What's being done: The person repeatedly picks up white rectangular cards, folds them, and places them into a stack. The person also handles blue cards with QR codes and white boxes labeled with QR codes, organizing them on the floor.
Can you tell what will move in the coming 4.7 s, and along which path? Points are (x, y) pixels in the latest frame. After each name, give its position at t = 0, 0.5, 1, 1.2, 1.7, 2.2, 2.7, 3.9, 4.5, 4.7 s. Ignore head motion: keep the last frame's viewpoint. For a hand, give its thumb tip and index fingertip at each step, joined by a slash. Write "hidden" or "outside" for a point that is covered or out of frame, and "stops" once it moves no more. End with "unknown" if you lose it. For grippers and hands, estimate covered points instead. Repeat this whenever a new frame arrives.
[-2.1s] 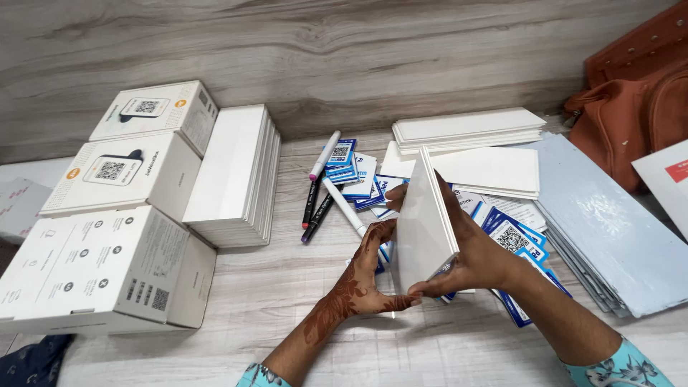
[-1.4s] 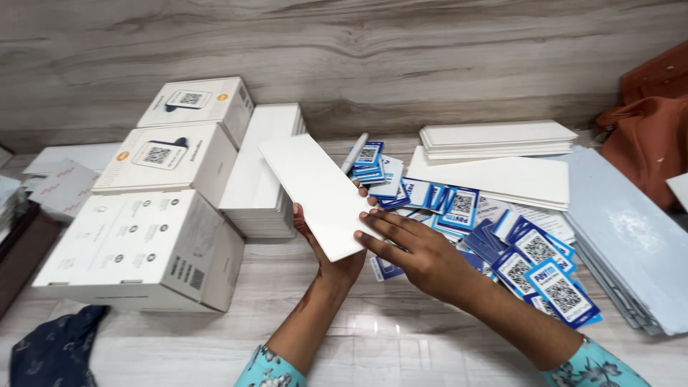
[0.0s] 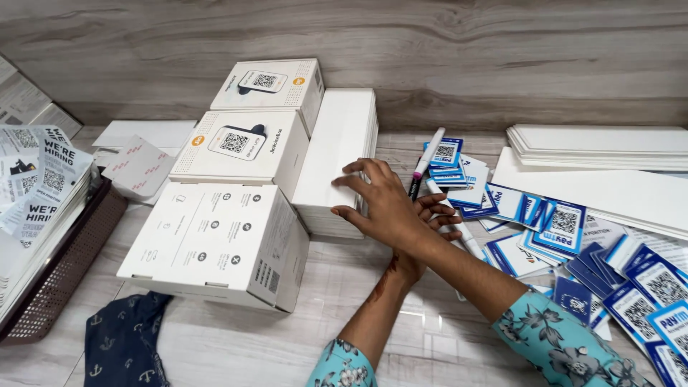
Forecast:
bunch of white rectangular cards: (602, 140) (602, 140) (602, 140) (602, 140) (618, 132) (620, 130) (622, 132) (642, 137) (641, 141) (647, 142)
left hand: (417, 203)/(442, 196) (457, 220)/(466, 212) (490, 252)/(488, 240) (497, 250)/(493, 237) (490, 248)/(487, 238) (485, 242)/(483, 235) stops
right hand: (333, 213)/(337, 185) (476, 211)/(478, 191) (563, 166)/(574, 160) (540, 151)/(557, 138) (535, 135)/(554, 122) (532, 142)/(544, 130) (528, 140)/(533, 121) (557, 171)/(551, 128) (558, 184)/(539, 137) (566, 167)/(548, 140)

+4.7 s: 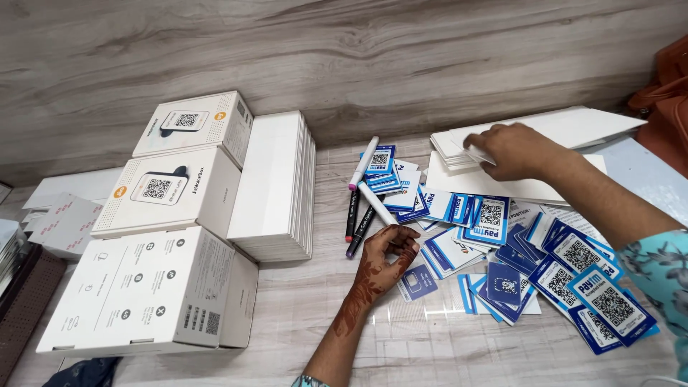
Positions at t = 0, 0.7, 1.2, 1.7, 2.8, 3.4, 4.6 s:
bunch of white rectangular cards: (555, 132) (523, 171) (504, 256) (506, 272) (294, 231) (268, 178) (267, 178)
left hand: (419, 245)/(418, 237) (484, 287)/(406, 209) (529, 338)/(456, 193) (500, 370)/(461, 248) (249, 253)/(314, 204) (387, 258)/(396, 256) (399, 280)/(403, 267)
right hand: (488, 165)/(470, 141) (581, 175)/(564, 126) (515, 362)/(512, 208) (511, 358)/(517, 223) (344, 285)/(317, 276) (294, 235)/(270, 230) (419, 294)/(408, 275)

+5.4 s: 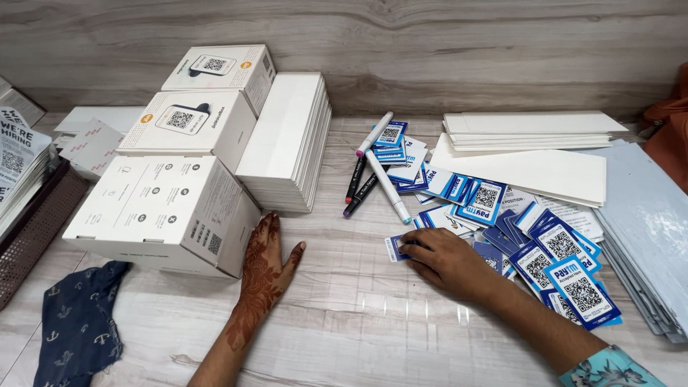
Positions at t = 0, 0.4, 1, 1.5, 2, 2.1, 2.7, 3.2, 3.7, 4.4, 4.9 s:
bunch of white rectangular cards: (533, 123) (533, 123) (533, 123) (540, 120) (558, 105) (558, 105) (555, 118) (553, 114) (549, 120) (549, 110) (549, 117)
left hand: (303, 242)/(271, 214) (361, 251)/(347, 217) (457, 224)/(452, 202) (457, 224)/(452, 205) stops
right hand: (407, 265)/(403, 251) (416, 258)/(411, 246) (504, 162)/(510, 154) (474, 138)/(485, 119) (483, 107)/(492, 105) (483, 108)/(488, 106) (480, 134)/(489, 123) (480, 121)/(485, 118) (475, 135)/(481, 121) (462, 115)/(471, 109) (464, 127)/(471, 123)

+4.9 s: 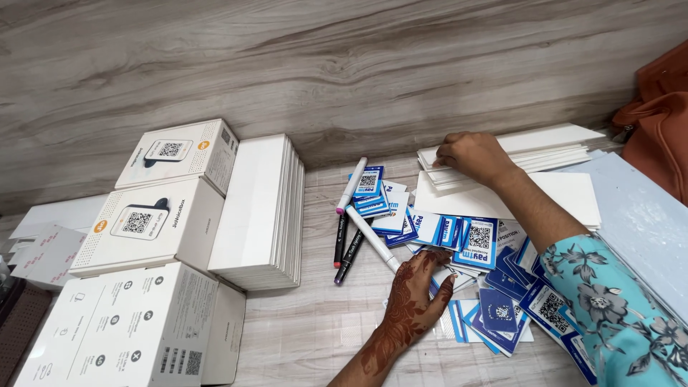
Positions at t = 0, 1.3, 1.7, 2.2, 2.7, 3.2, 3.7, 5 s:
bunch of white rectangular cards: (518, 142) (518, 143) (517, 142) (524, 143) (525, 143) (523, 142) (526, 135) (475, 332)
left hand: (455, 277)/(446, 257) (455, 277)/(447, 257) (455, 277)/(448, 257) (456, 277)/(447, 256) (456, 276)/(447, 256) (454, 276)/(446, 252) (454, 276)/(447, 253) outside/(429, 286)
right hand: (438, 163)/(444, 158) (440, 166)/(442, 159) (442, 165)/(443, 162) (459, 161)/(446, 160) (465, 161)/(446, 160) (460, 160)/(449, 154) (476, 146)/(473, 146) outside/(498, 263)

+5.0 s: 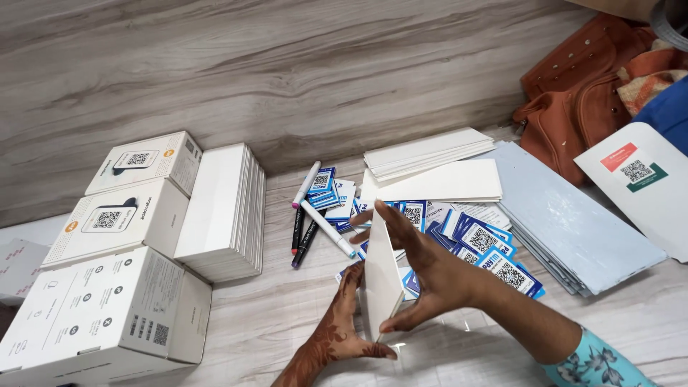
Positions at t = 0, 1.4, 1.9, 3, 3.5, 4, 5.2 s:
bunch of white rectangular cards: (383, 269) (395, 276) (377, 272) (245, 240) (211, 200) (210, 194) (210, 194)
bunch of white rectangular cards: (427, 151) (427, 151) (427, 151) (427, 151) (427, 151) (427, 151) (448, 129)
left hand: (396, 362)/(365, 256) (391, 361)/(378, 268) (391, 361)/(382, 275) (247, 269)/(280, 244) (304, 263)/(311, 256) (310, 259)/(320, 255) (330, 262)/(335, 257)
right hand: (385, 335)/(383, 203) (384, 333)/(386, 225) (372, 346)/(371, 222) (270, 292)/(240, 281) (215, 257)/(203, 243) (228, 239)/(223, 216) (393, 137)/(392, 133)

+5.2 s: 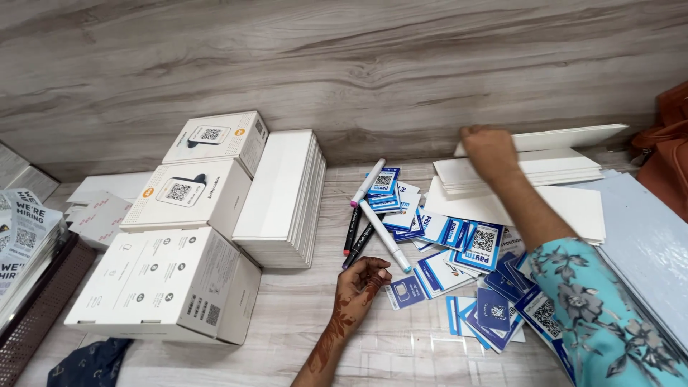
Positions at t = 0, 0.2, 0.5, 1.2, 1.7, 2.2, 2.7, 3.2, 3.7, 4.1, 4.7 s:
bunch of white rectangular cards: (541, 140) (546, 158) (547, 158) (557, 147) (464, 130) (420, 273) (338, 281) (410, 257) (413, 262) (411, 258) (324, 239)
left hand: (383, 271)/(388, 266) (383, 269)/(387, 265) (383, 268)/(388, 265) (379, 264)/(385, 262) (402, 279)/(372, 230) (417, 343)/(347, 262) (382, 368)/(345, 268) (413, 340)/(394, 249) (416, 339)/(392, 253) (415, 337)/(393, 251) (308, 269)/(361, 243)
right hand: (471, 141)/(470, 136) (480, 156)/(499, 151) (462, 175)/(485, 152) (495, 150)/(490, 141) (465, 146)/(459, 111) (409, 296)/(422, 256) (346, 365)/(327, 251) (402, 316)/(406, 193) (405, 312)/(388, 226) (404, 301)/(388, 220) (371, 337)/(328, 283)

